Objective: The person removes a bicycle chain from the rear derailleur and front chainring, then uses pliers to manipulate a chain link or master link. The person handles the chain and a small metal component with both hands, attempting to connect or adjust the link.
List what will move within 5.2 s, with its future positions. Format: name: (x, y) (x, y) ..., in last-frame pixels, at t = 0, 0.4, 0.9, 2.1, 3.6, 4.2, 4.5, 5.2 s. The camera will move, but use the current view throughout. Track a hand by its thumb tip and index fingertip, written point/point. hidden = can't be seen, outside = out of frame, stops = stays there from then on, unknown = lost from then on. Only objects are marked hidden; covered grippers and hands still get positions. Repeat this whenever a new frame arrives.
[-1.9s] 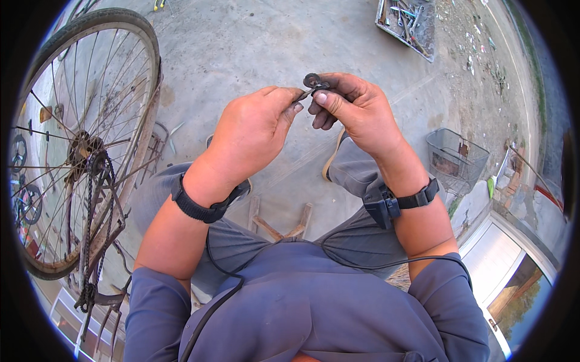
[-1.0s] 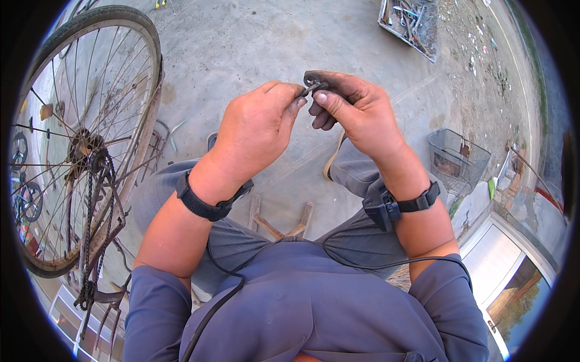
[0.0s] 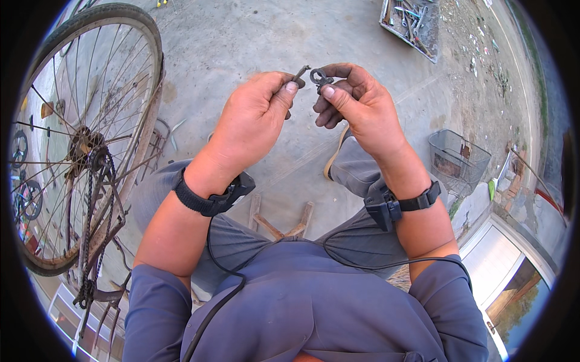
flat screwdriver with red handle: (293, 81) (290, 83) (296, 89) (301, 91) (283, 72) (299, 87) (299, 90) (267, 98)
small dark metal eyebolt chain tensioner: (323, 82) (322, 82) (322, 84) (321, 86) (327, 83) (327, 84) (323, 86) (309, 86)
left hand: (293, 90)/(294, 90) (288, 88)/(285, 90) (291, 93)/(288, 88) (300, 98)/(296, 95) (286, 77)/(283, 75) (301, 94)/(299, 89) (302, 95)/(296, 95) (300, 84)/(301, 90)
right hand: (325, 88)/(319, 75) (325, 88)/(318, 77) (327, 89)/(316, 80) (324, 95)/(318, 87) (336, 83)/(326, 84) (333, 85)/(326, 82) (325, 98)/(322, 90) (317, 106)/(316, 80)

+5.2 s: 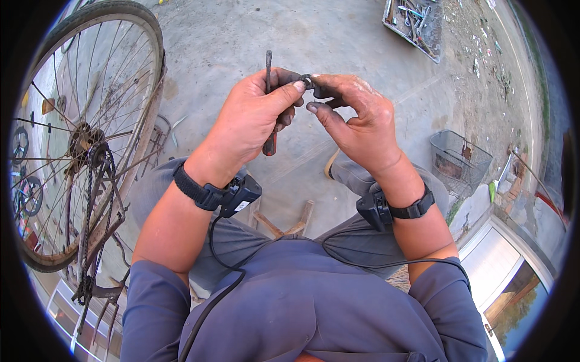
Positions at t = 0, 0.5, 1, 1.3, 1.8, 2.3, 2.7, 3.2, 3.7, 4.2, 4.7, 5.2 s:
flat screwdriver with red handle: (268, 95) (286, 74) (303, 95) (303, 94) (284, 83) (279, 90) (277, 92) (281, 95) (286, 105) (277, 102) (272, 117) (282, 112)
small dark metal eyebolt chain tensioner: (310, 83) (322, 80) (319, 83) (321, 82) (318, 90) (315, 91) (314, 90) (314, 96) (315, 101) (309, 103) (308, 105) (315, 113)
left hand: (301, 82)/(302, 88) (289, 79)/(294, 90) (306, 101)/(301, 102) (304, 98)/(298, 101) (300, 83)/(297, 92) (301, 88)/(299, 100) (300, 91)/(295, 98) (302, 94)/(301, 111) (303, 104)/(294, 104) (298, 101)/(290, 111) (295, 95)/(296, 113) (302, 112)/(296, 111)
right hand: (319, 103)/(317, 78) (333, 81)/(318, 80) (331, 84)/(318, 85) (332, 84)/(320, 83) (328, 86)/(315, 90) (318, 97)/(314, 85) (319, 96)/(314, 92) (322, 106)/(321, 99) (321, 104)/(318, 104) (317, 111)/(321, 106) (317, 110)/(324, 105) (320, 116)/(319, 133)

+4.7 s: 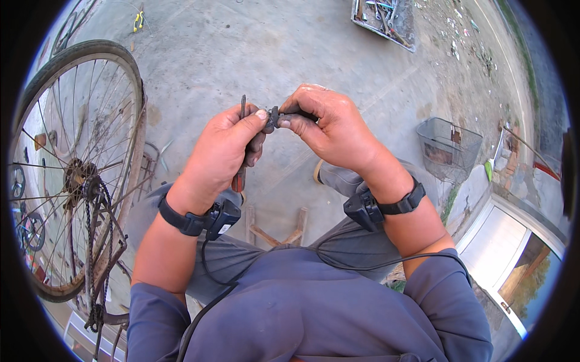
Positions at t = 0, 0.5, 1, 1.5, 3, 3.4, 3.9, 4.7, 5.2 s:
flat screwdriver with red handle: (242, 136) (250, 130) (251, 128) (246, 125) (244, 127) (244, 126) (248, 124) (241, 133) (236, 134)
small dark metal eyebolt chain tensioner: (275, 119) (281, 126) (279, 130) (282, 126) (279, 124) (277, 124) (278, 131) (275, 129) (270, 130)
left hand: (262, 111)/(265, 128) (268, 127)/(263, 127) (268, 128)/(257, 131) (266, 123)/(261, 126) (267, 127)/(263, 125) (265, 125)/(258, 123) (271, 122)/(263, 139) (265, 125)/(263, 122) (259, 127)/(254, 127)
right hand: (284, 123)/(290, 116) (285, 129)/(289, 145) (285, 140)/(290, 135) (288, 115)/(289, 140) (286, 116)/(285, 147) (280, 126)/(281, 146) (289, 141)/(300, 139) (283, 122)/(277, 149) (277, 139)/(279, 154)

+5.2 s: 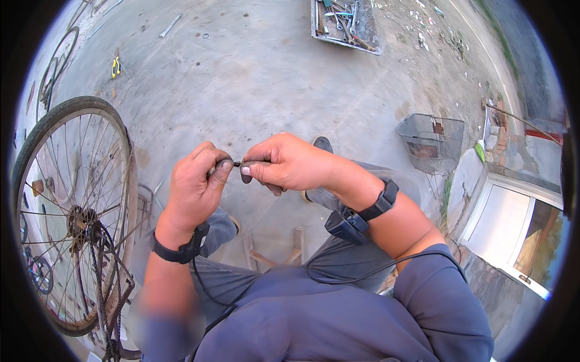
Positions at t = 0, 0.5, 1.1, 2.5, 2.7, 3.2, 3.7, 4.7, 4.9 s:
flat screwdriver with red handle: (210, 172) (209, 163) (212, 171) (214, 167) (223, 171) (228, 168) (233, 167) (228, 160) (221, 159)
small dark metal eyebolt chain tensioner: (239, 164) (237, 161) (240, 161) (243, 151) (248, 158) (253, 162) (255, 159) (251, 158) (246, 154)
left hand: (229, 163)/(225, 163) (227, 155)/(227, 168) (229, 158)/(226, 162) (234, 155)/(230, 153) (238, 161)/(235, 159) (243, 161)/(238, 164) (244, 161)/(241, 161) (242, 157)/(239, 168) (236, 153)/(237, 166)
right hand: (246, 171)/(252, 184) (253, 168)/(256, 163) (242, 161)/(245, 169) (253, 147)/(254, 167) (252, 155)/(254, 180) (262, 170)/(265, 167) (257, 150)/(260, 176) (262, 165)/(263, 161) (256, 162)/(255, 154)

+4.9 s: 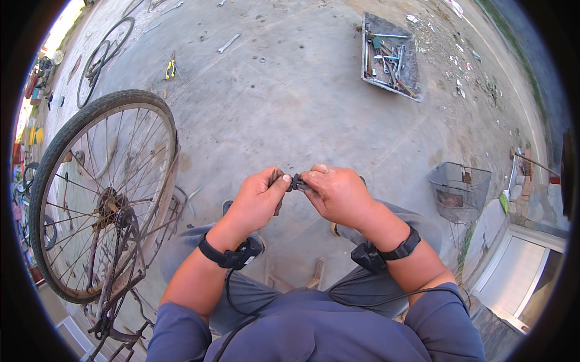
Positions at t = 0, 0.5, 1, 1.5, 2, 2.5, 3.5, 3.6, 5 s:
left hand: (287, 179)/(285, 191) (288, 187)/(285, 187) (288, 188)/(282, 190) (287, 182)/(284, 187) (288, 186)/(284, 186) (289, 183)/(284, 198) (291, 183)/(286, 183) (291, 184)/(286, 183) (291, 173)/(291, 178)
right hand: (304, 191)/(304, 184) (307, 179)/(299, 207) (299, 195)/(301, 206) (303, 181)/(305, 191) (300, 181)/(301, 204) (299, 196)/(304, 196) (307, 173)/(305, 199) (306, 174)/(304, 199) (307, 170)/(303, 181)

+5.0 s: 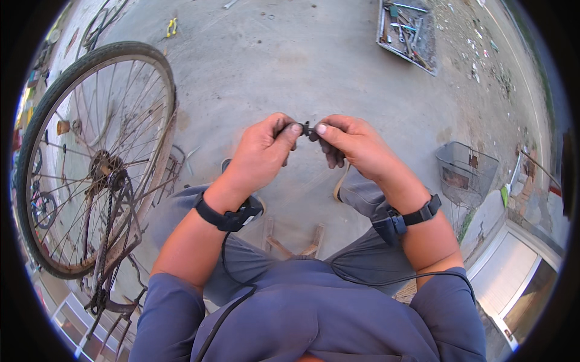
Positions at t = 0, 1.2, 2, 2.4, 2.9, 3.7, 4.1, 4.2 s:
flat screwdriver with red handle: (276, 134) (176, 220) (145, 230) (147, 244) (146, 247) (148, 242) (150, 232) (155, 231)
small dark metal eyebolt chain tensioner: (306, 129) (170, 153) (145, 162) (144, 163) (142, 160) (153, 167) (150, 212) (155, 217)
left hand: (300, 127)/(300, 134) (149, 195)/(165, 187) (145, 224)/(154, 217) (147, 236)/(154, 232) (146, 240)/(153, 233) (148, 235)/(154, 230) (149, 225)/(155, 221) (154, 224)/(160, 222)
right hand: (318, 125)/(313, 137) (175, 164)/(172, 147) (146, 165)/(145, 160) (145, 167)/(142, 163) (144, 166)/(142, 162) (154, 170)/(154, 165) (151, 212)/(153, 206) (151, 219)/(154, 213)

